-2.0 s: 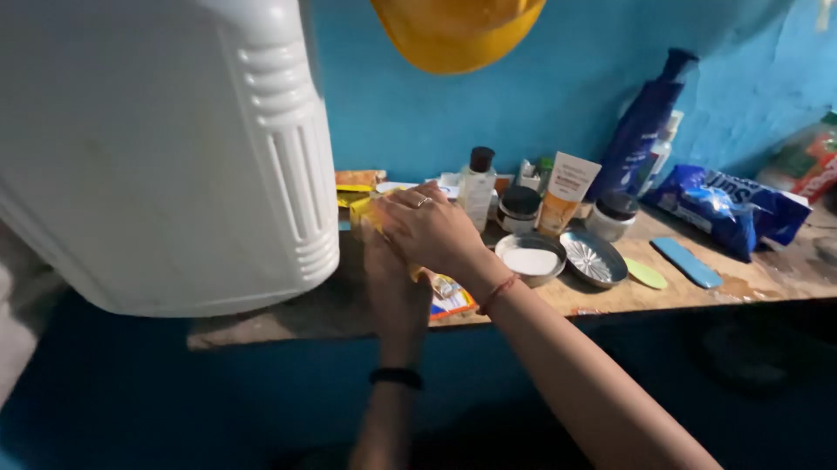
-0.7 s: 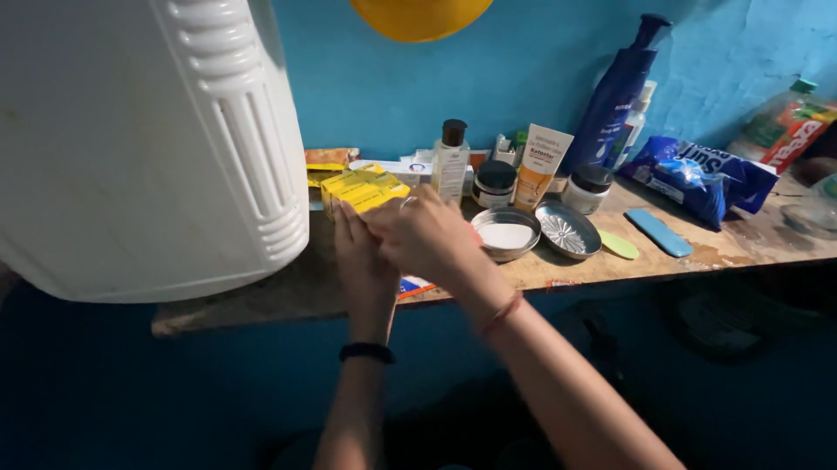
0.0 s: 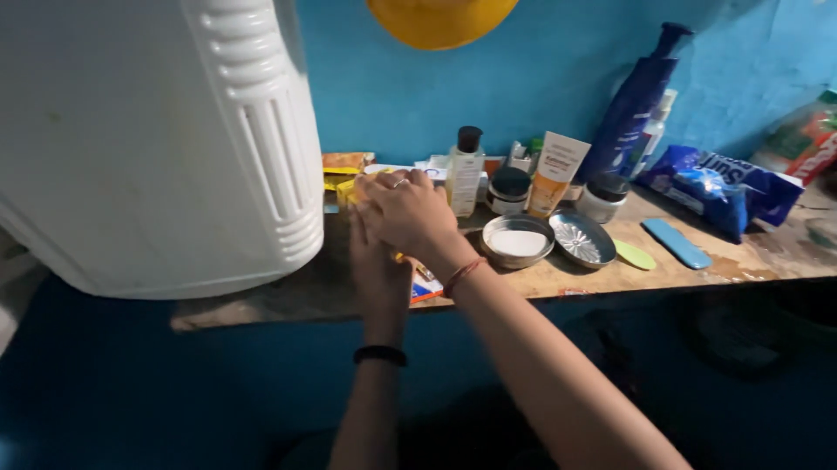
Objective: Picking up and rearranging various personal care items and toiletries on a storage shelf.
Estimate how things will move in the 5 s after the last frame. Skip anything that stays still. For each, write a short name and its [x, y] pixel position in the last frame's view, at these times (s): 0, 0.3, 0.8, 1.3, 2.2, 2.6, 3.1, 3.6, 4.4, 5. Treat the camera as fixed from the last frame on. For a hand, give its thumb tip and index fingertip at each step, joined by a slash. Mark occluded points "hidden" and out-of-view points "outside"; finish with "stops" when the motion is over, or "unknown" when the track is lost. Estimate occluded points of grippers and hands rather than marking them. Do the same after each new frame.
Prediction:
orange cleaning cloth: [475, 237] [471, 234] [450, 206] [522, 197] [508, 202] [494, 203] [534, 175] [589, 191] [596, 195] [620, 182]
yellow No.1 soap multipack: [353, 196] [376, 198] [396, 212] [396, 205] [381, 200] [385, 190] [378, 189] [371, 214] stops
clear bottle with black cap: [464, 171] [464, 171] [464, 171] [464, 171] [464, 171] [464, 171] [464, 171] [464, 171] [523, 173] [556, 171]
white and orange face wash tube: [555, 174] [555, 174] [555, 174] [555, 174] [555, 174] [555, 174] [555, 174] [555, 174] [571, 166] [596, 161]
dark jar with black lid and white label: [509, 191] [509, 191] [509, 191] [509, 191] [509, 191] [509, 191] [509, 191] [509, 191] [541, 184] hidden
left hand: [410, 235]/[378, 199] [400, 232]/[362, 199] [428, 242]/[384, 200] [395, 229]/[395, 199] [365, 237]/[365, 204] [403, 221]/[369, 180] [408, 228]/[366, 194] [469, 185]/[430, 151] [499, 191]/[501, 164] [515, 188]/[516, 159]
right hand: [362, 208]/[359, 182] [385, 223]/[375, 204] [457, 218]/[451, 175] [528, 188]/[531, 156] [499, 183]/[500, 162] [482, 183]/[481, 156] [543, 135]/[524, 136] [594, 150]/[581, 150] [570, 168]/[579, 159] [600, 156]/[601, 147]

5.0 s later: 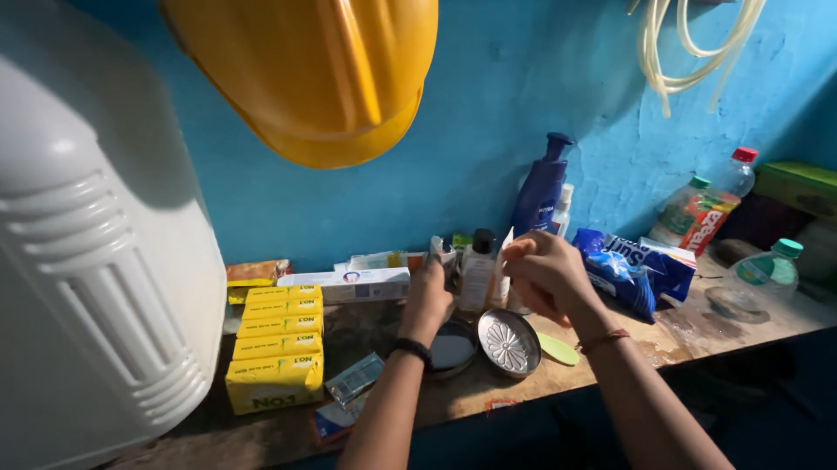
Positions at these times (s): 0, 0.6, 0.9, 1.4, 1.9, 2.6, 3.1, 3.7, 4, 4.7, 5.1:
orange cleaning cloth: [532, 287] [569, 346] [550, 372] [549, 359] [517, 350] [484, 345] [399, 331] [407, 311] [411, 299] [335, 276] [321, 297]
yellow No.1 soap multipack: [279, 349] [279, 349] [279, 349] [279, 349] [279, 349] [279, 349] [259, 324] [289, 390] stops
Sensodyne toothpaste box: [345, 285] [345, 285] [345, 285] [345, 285] [345, 285] [345, 285] [345, 285] [345, 285] [354, 286] [318, 310] [301, 327]
steel dish holding white soap: [451, 350] [451, 340] [461, 334] [473, 336] stops
perforated steel soap dish: [509, 342] [509, 342] [512, 339] [523, 330] [529, 331] [537, 332] stops
silver foil sachet: [354, 379] [354, 379] [354, 379] [354, 379] [361, 364] [426, 343] [411, 348] [389, 356] stops
orange and blue sachet: [336, 419] [336, 419] [336, 419] [336, 419] [328, 412] [364, 367] [348, 395] stops
left hand: [442, 286]/[440, 258] [448, 367]/[420, 320] [482, 368]/[424, 313] [469, 365]/[424, 320] [410, 407]/[381, 348] [455, 358]/[421, 325] [292, 328]/[258, 301] [335, 305]/[325, 260] [318, 280]/[329, 273] [315, 318]/[294, 311] [276, 347]/[264, 302]
right hand: [509, 264]/[510, 253] [544, 312]/[543, 304] [532, 337]/[530, 339] [534, 331]/[538, 321] [498, 320]/[498, 313] [463, 324]/[463, 310] [379, 309]/[384, 282] [402, 292]/[407, 270] [409, 278]/[424, 254] [329, 294]/[330, 253] [331, 311]/[323, 295]

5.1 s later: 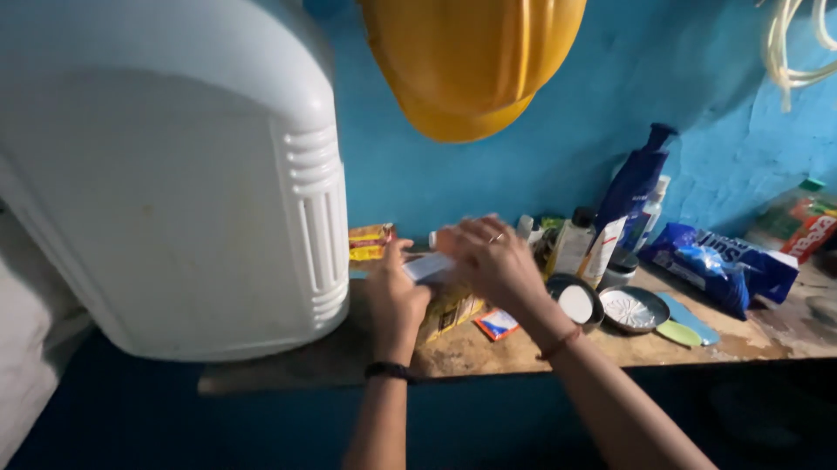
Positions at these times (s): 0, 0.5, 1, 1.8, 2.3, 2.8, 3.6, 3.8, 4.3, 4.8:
orange cleaning cloth: [452, 244] [426, 256] [508, 273] [510, 273] [511, 272] [503, 226] [430, 247] [483, 230] [467, 243] [490, 232]
Sensodyne toothpaste box: [437, 266] [459, 255] [447, 250] [457, 250] [452, 251] [456, 257] [437, 258] [443, 255] [447, 251] [450, 259]
left hand: [411, 281]/[407, 242] [434, 268]/[411, 247] [433, 271]/[416, 241] [435, 268]/[425, 252] [440, 269]/[413, 245] [442, 256]/[422, 245] [437, 274]/[406, 247] [438, 281]/[414, 253] [420, 279]/[415, 250] [423, 255]/[421, 267]
right hand: [460, 257]/[454, 243] [433, 274]/[415, 253] [441, 264]/[430, 238] [442, 280]/[425, 254] [440, 268]/[428, 251] [500, 243]/[495, 211] [431, 264]/[415, 252] [485, 250]/[475, 226] [471, 255]/[462, 226] [497, 243]/[491, 215]

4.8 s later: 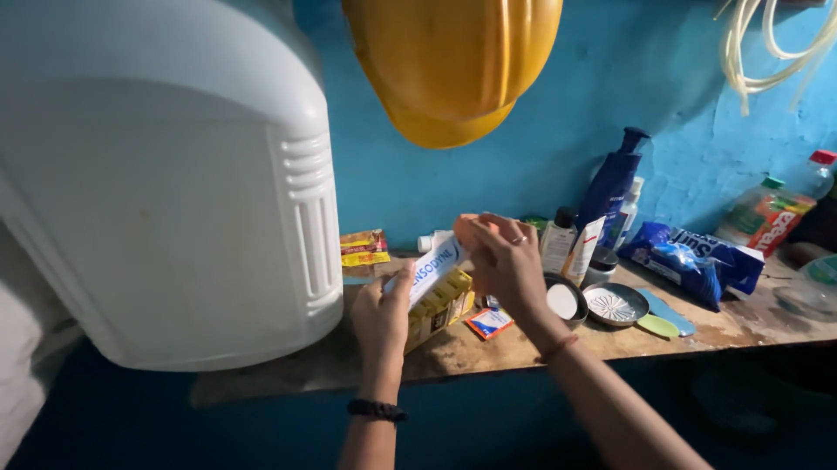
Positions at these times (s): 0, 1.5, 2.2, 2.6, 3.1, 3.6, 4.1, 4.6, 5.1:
orange cleaning cloth: [471, 239] [479, 230] [531, 274] [502, 267] [460, 262] [474, 267] [475, 274] [496, 269] [519, 262]
yellow No.1 soap multipack: [439, 307] [439, 307] [439, 307] [442, 274] [427, 266] [428, 275] [428, 275] [437, 296] [437, 296]
Sensodyne toothpaste box: [433, 268] [442, 268] [451, 235] [437, 212] [387, 226] [398, 234] [393, 247] [388, 253] [397, 253]
white and orange tube with white cap: [433, 242] [433, 242] [433, 242] [433, 242] hidden hidden hidden [434, 230] [440, 223]
left hand: [406, 265]/[406, 276] [435, 291]/[419, 269] [434, 246]/[408, 221] [404, 254]/[398, 262] [421, 279]/[391, 264] [429, 275]/[393, 268] [427, 268]/[394, 269] [394, 252]/[395, 251] [395, 247]/[393, 247]
right hand: [478, 250]/[470, 223] [486, 240]/[476, 216] [489, 250]/[488, 230] [475, 233]/[477, 211] [431, 236]/[428, 216] [445, 238]/[437, 221] [441, 243]/[432, 230] [466, 243]/[464, 232] [466, 230]/[463, 225]

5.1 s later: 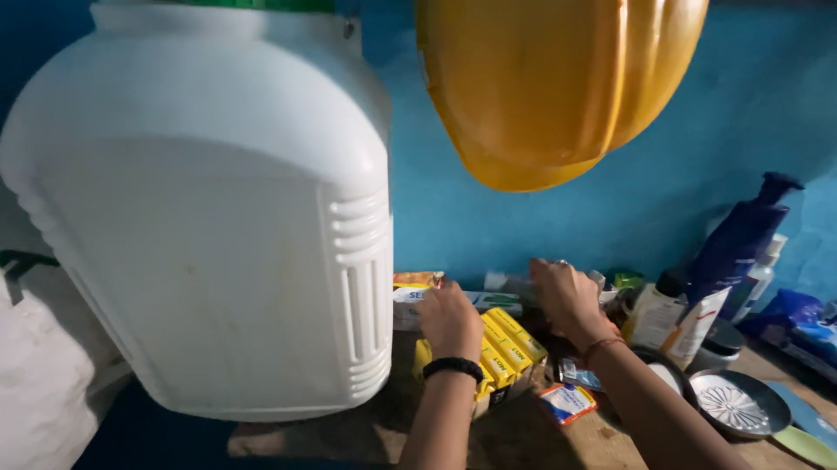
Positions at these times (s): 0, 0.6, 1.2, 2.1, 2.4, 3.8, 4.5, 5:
orange cleaning cloth: [604, 329] [608, 303] [623, 306] [609, 323] [609, 308] [521, 350] [520, 348] [532, 339]
Sensodyne toothpaste box: [458, 307] [494, 300] [515, 291] [527, 300] stops
white and orange tube with white cap: [513, 282] [571, 241] [584, 242] [549, 277] [528, 316] [549, 323] [557, 330] [527, 326]
left hand: [456, 292]/[453, 291] [507, 275]/[509, 280] [527, 282]/[527, 282] [516, 286]/[502, 238] [515, 322]/[513, 305] [487, 305]/[483, 305] stops
right hand: [540, 282]/[537, 274] [583, 255]/[587, 243] [605, 256]/[605, 240] [573, 294]/[570, 271] [588, 289]/[584, 266] [523, 393]/[519, 330] [525, 392]/[516, 341] [537, 361]/[546, 319]

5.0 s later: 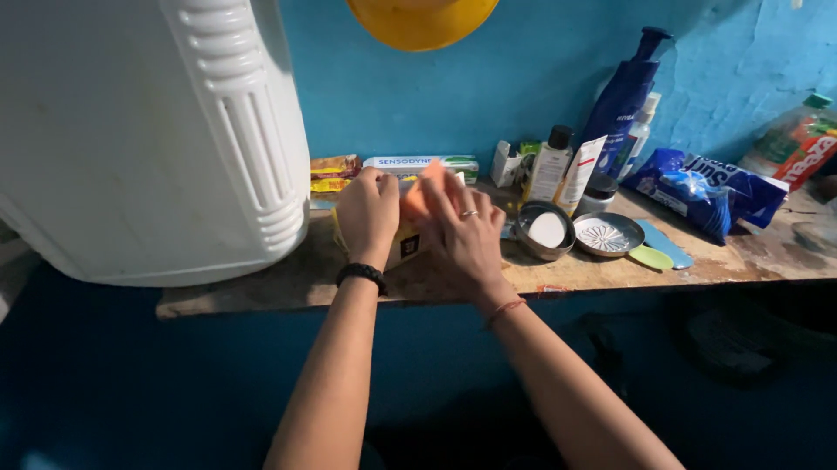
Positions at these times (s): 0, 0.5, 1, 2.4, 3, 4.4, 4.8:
white and orange tube with white cap: [416, 184] [408, 183] [450, 183] [424, 186] [430, 186] [421, 194] [421, 195]
left hand: [388, 173]/[383, 179] [388, 173]/[382, 178] [390, 173]/[386, 176] [393, 175]/[390, 181] [397, 160]/[393, 184] [401, 163]/[391, 181] [404, 181]/[397, 181]
right hand: [428, 215]/[434, 176] [422, 228]/[429, 177] [417, 239]/[419, 186] [431, 223]/[424, 191] [429, 229]/[425, 198] [444, 215]/[443, 176] [438, 216]/[443, 173]

